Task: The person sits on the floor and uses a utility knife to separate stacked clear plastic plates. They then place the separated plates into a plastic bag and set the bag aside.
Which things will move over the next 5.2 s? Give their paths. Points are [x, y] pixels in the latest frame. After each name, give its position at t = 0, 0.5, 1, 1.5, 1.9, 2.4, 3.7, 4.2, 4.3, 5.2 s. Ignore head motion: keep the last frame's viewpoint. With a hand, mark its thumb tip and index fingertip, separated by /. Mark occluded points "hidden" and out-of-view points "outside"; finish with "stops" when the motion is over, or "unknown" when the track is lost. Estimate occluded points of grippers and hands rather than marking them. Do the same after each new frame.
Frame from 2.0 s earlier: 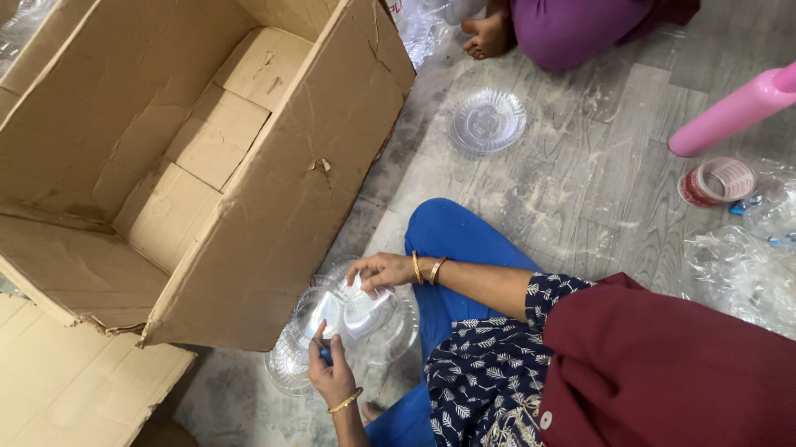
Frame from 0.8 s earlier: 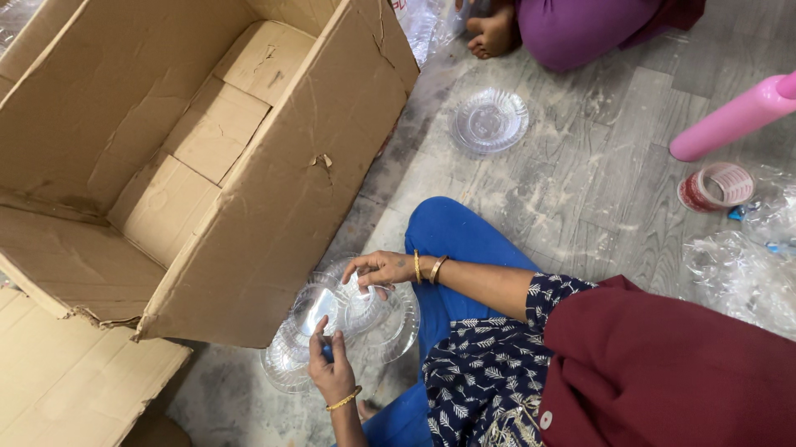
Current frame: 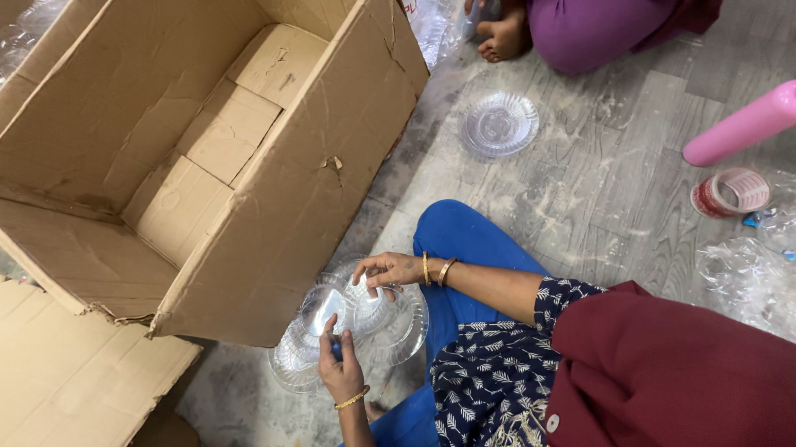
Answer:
blue utility knife: [337, 349] [340, 350] [343, 351] [348, 351] [339, 350] [336, 351] [335, 352] [338, 353] [338, 352] [364, 359]
clear plastic plate: [382, 323] [388, 328] [390, 330] [397, 331] [389, 329] [386, 326] [387, 326] [392, 329] [391, 330] [384, 283]
left hand: [347, 331]/[333, 316] [352, 332]/[339, 315] [355, 333]/[341, 316] [360, 332]/[349, 316] [351, 333]/[338, 317] [347, 333]/[334, 318] [345, 333]/[337, 321] [349, 334]/[340, 321] [350, 336]/[343, 322] [359, 333]/[351, 315]
right hand: [369, 284]/[356, 285] [371, 297]/[359, 298] [371, 297]/[363, 300] [373, 305]/[369, 309] [369, 293]/[360, 297] [368, 287]/[356, 289] [367, 287]/[361, 292] [370, 294]/[365, 302] [370, 294]/[366, 303] [389, 243]/[388, 249]

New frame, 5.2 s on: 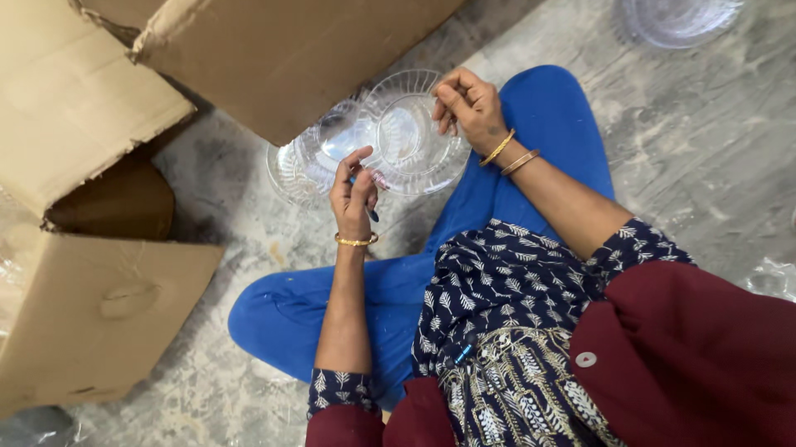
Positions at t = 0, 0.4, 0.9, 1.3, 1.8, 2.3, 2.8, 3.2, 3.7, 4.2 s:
blue utility knife: [363, 199] [358, 200] [341, 202] [318, 197] [321, 173] [328, 169] [361, 190] [360, 189] [345, 197] [326, 196]
clear plastic plate: [417, 133] [411, 142] [387, 135] [440, 30] outside outside [383, 120] [386, 123] [413, 80] outside
left hand: [369, 171]/[366, 149] [375, 177]/[361, 150] [346, 175]/[327, 156] [323, 168]/[309, 156] [335, 154]/[321, 142] [343, 150]/[332, 137] [380, 167]/[377, 151] [382, 173]/[383, 161] [362, 176]/[366, 166] [330, 163]/[334, 159]
right hand: [443, 89]/[438, 95] [445, 98]/[436, 107] [435, 120]/[427, 123] [477, 59]/[483, 48] [685, 3]/outside [613, 6]/outside [439, 148]/[443, 133] [447, 149]/[444, 142] [454, 117]/[454, 108] [740, 72]/[710, 69]

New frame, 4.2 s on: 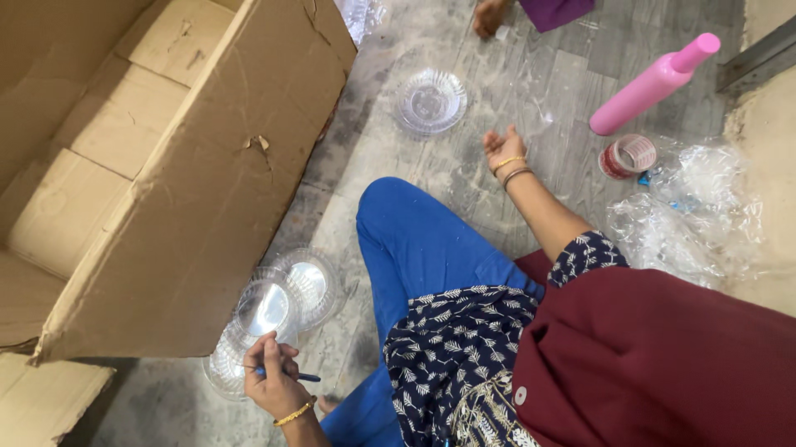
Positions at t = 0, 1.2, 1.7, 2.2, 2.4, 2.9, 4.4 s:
blue utility knife: [279, 374] [276, 375] [291, 327] [290, 314] [287, 321] [288, 351] [291, 310]
clear plastic plate: [306, 286] [306, 286] [290, 284] [276, 302] [265, 306] [282, 308] [280, 282]
left hand: [268, 342]/[270, 336] [271, 341]/[272, 335] [296, 307]/[296, 304] [296, 294]/[270, 303] [295, 304]/[259, 298] [285, 323]/[265, 308] [295, 291]/[298, 291]
right hand: [511, 113]/[495, 120] [320, 318]/[300, 318] [328, 298]/[316, 292] [326, 296]/[320, 297] [328, 314]/[321, 313] [323, 246]/[315, 256] [321, 230]/[315, 236]

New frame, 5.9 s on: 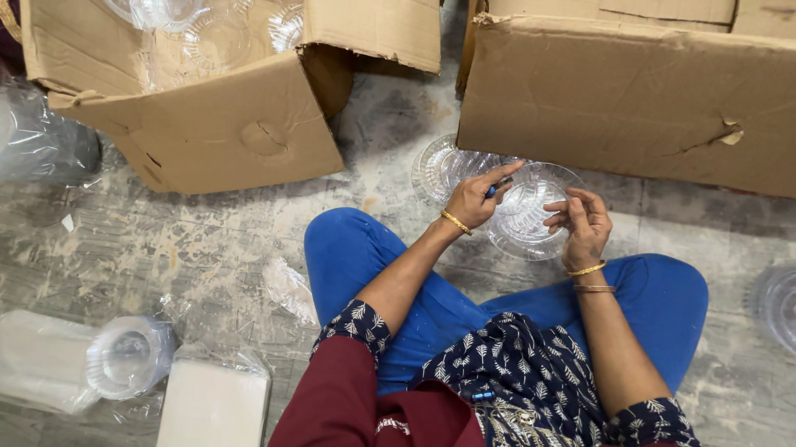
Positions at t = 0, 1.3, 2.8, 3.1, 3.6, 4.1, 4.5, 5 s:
blue utility knife: [493, 190] [467, 195] [423, 189] [421, 188] [425, 195] [436, 204] [448, 207] [433, 225]
clear plastic plate: [536, 211] [525, 214] [722, 264] [793, 307] outside stops
clear plastic plate: hidden hidden [522, 208] [522, 208] [522, 208] [522, 208] [538, 227] [507, 243]
left hand: [509, 187]/[520, 160] [485, 188]/[495, 167] [447, 177]/[449, 171] [447, 178]/[447, 173] [450, 185]/[450, 181] [462, 191]/[460, 188] [470, 203]/[466, 190] [457, 221]/[467, 199]
right hand: [576, 200]/[570, 192] [554, 205]/[546, 197] [772, 299]/[745, 276] outside/[793, 320] [564, 212]/[568, 204] [497, 213]/[525, 190] [573, 225]/[578, 222] [520, 235]/[517, 216]

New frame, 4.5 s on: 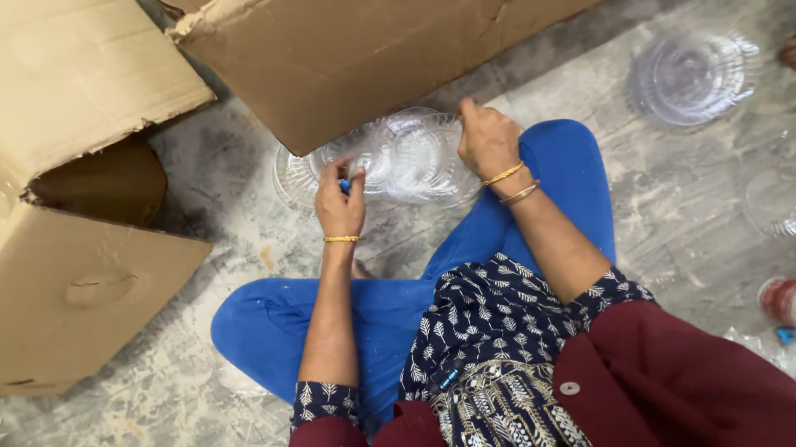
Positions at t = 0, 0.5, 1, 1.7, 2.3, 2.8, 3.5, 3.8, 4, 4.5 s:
blue utility knife: [345, 186] [344, 212] [337, 214] [328, 215] [360, 205] [367, 209] [370, 215] stops
clear plastic plate: [425, 156] [409, 192] [404, 189] [393, 178] [411, 196] [417, 200] [423, 206] stops
left hand: [360, 168]/[348, 158] [361, 192]/[356, 165] [352, 188]/[345, 165] [341, 187]/[333, 173] [393, 196]/[366, 193] [393, 196]/[372, 213] [399, 198]/[377, 217] [402, 202]/[376, 220] stops
right hand: [462, 120]/[463, 115] [420, 169]/[408, 152] [418, 166]/[400, 147] [421, 153]/[415, 147] [407, 173]/[401, 169] [404, 184]/[398, 182] [410, 185]/[403, 186] [412, 186]/[405, 186] [412, 183]/[405, 182] [412, 193]/[404, 192]

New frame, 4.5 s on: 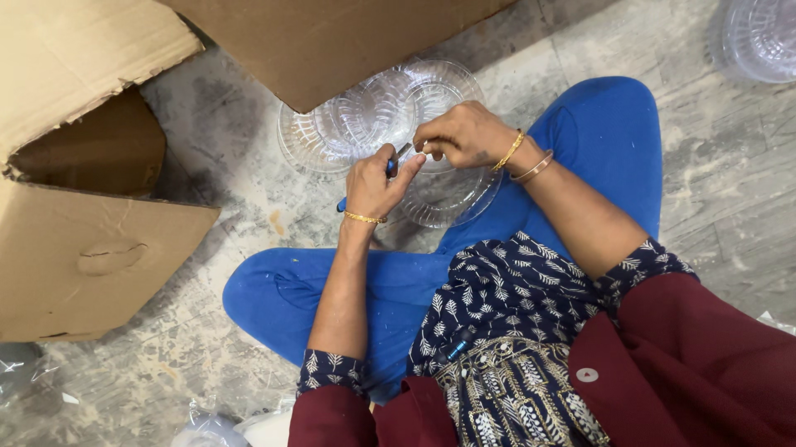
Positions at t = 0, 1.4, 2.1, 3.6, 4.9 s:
blue utility knife: [388, 166] [398, 171] [395, 171] [387, 164] [386, 130]
clear plastic plate: [445, 170] [452, 185] [453, 186] [449, 171] [450, 137]
left hand: [423, 158]/[392, 172] [427, 168]/[402, 177] [428, 167]/[397, 181] [424, 165]/[392, 169] [423, 131]/[389, 139]
right hand: [431, 147]/[423, 145] [432, 154]/[426, 154] [432, 151]/[426, 153] [432, 133]/[429, 135] [437, 86]/[432, 90]

